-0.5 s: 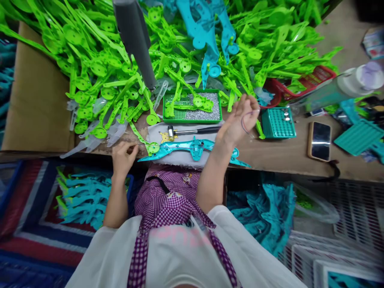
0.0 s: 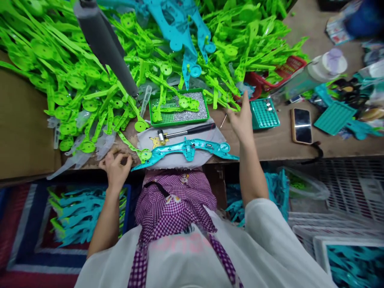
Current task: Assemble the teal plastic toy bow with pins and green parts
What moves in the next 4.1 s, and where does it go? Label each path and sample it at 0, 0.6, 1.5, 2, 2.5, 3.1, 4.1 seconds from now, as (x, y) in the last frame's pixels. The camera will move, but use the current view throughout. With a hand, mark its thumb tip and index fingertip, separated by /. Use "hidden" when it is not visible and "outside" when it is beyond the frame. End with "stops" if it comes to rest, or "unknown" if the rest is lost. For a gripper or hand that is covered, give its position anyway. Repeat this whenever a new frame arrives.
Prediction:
left hand: (130, 155)/(129, 157) (187, 149)/(184, 138) (194, 154)/(190, 138) (194, 154)/(189, 139) (194, 154)/(196, 141) (194, 153)/(201, 142) (197, 143)/(196, 144)
right hand: (226, 110)/(235, 98) (195, 142)/(193, 143) (196, 139)/(193, 142) (194, 140)/(192, 142) (205, 127)/(205, 133) (228, 144)/(226, 146) (244, 113)/(241, 117)

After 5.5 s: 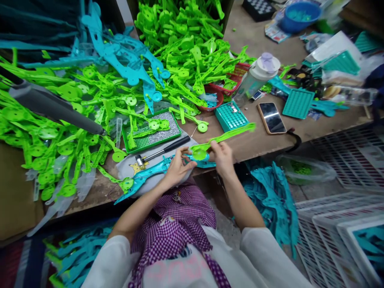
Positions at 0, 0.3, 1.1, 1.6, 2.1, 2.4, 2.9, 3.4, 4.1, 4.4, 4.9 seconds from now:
teal plastic bow body: (170, 165) (171, 164) (170, 167) (168, 168) (166, 168) (167, 169) (165, 169) (163, 169) (167, 167) stops
green plastic bow limb: (221, 138) (242, 137) (226, 135) (175, 128) (132, 151) stops
green plastic bow limb: (139, 117) (139, 117) (139, 117) (139, 117) (139, 117) (137, 122) (128, 112) (131, 95) (214, 148) (210, 140) (205, 138)
right hand: (213, 142)/(209, 145) (234, 138)/(229, 139) (214, 139)/(211, 137) (173, 137)/(173, 131) (148, 135)/(146, 132) (145, 137)/(145, 127) (140, 114)/(137, 125) (148, 109)/(145, 116) (206, 166)/(213, 161) (203, 158)/(206, 152) (202, 161)/(202, 149)

